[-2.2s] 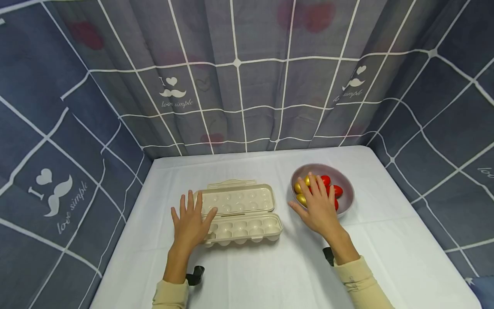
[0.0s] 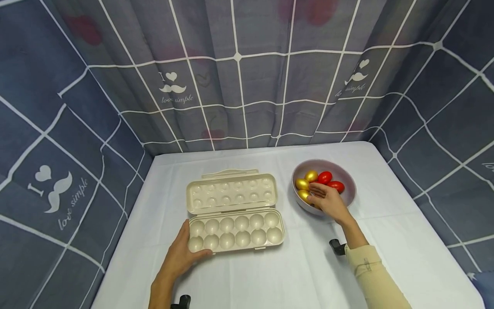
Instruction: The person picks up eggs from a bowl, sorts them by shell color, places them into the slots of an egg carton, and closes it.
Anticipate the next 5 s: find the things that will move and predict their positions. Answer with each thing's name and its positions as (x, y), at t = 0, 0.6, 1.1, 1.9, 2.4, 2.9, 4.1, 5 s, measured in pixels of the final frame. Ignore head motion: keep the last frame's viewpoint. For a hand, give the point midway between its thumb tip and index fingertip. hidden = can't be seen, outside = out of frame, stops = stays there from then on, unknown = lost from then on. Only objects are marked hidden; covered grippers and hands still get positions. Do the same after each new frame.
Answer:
gold egg: (304, 196) (302, 192) (301, 189) (301, 189) (301, 180) (257, 198) (226, 224) (226, 224)
right hand: (308, 192) (304, 190) (302, 188) (301, 191) (302, 183) (255, 200) (223, 226) (227, 221)

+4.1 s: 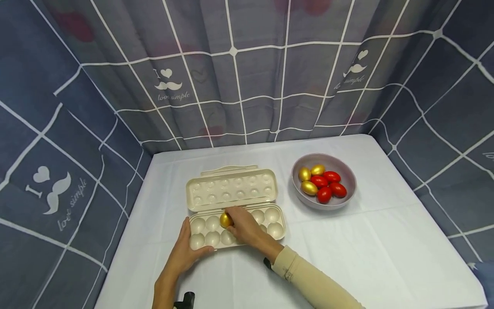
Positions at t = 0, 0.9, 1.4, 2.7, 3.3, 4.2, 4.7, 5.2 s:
right hand: (223, 223) (227, 218) (262, 203) (313, 186) (308, 182) (301, 187) (300, 187) (303, 183)

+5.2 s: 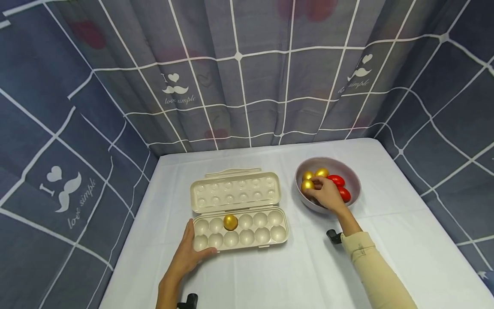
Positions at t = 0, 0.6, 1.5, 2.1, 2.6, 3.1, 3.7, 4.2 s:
gold egg: (307, 186) (307, 185) (262, 205) (243, 215) (244, 219) stops
right hand: (307, 186) (307, 184) (260, 207) (239, 218) (239, 222) (240, 223) (245, 215) (275, 198)

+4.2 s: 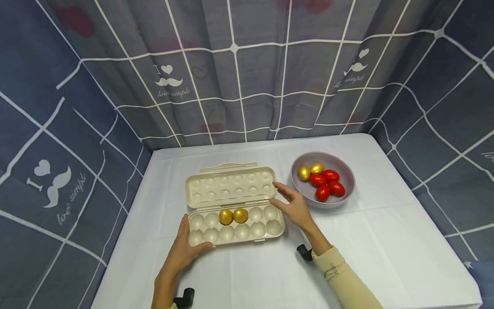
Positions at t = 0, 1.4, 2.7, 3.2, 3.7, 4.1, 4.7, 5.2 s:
gold egg: (304, 173) (304, 172) (299, 179) (300, 180) (304, 167) (305, 165) (270, 193) (252, 203)
right hand: (271, 193) (306, 171) (298, 180) (298, 180) (303, 169) (304, 168) (268, 195) (249, 204)

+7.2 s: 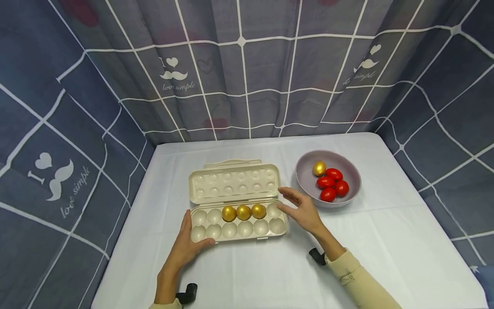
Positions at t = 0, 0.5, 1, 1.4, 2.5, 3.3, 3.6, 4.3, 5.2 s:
gold egg: (320, 168) (320, 168) (320, 168) (318, 169) (304, 176) (304, 176) (307, 170) (281, 191) (273, 209)
right hand: (278, 199) (321, 187) (324, 176) (322, 164) (301, 176) (300, 177) (303, 169) (278, 191) (271, 214)

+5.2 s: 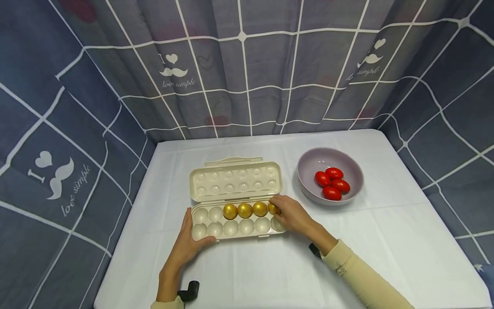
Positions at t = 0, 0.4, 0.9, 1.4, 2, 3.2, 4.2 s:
red egg: (322, 179) (322, 179) (322, 179) (322, 179) (322, 179) (307, 180) (307, 178)
right hand: (272, 212) (270, 210) (287, 195) (322, 183) (329, 177) (306, 181) (305, 178)

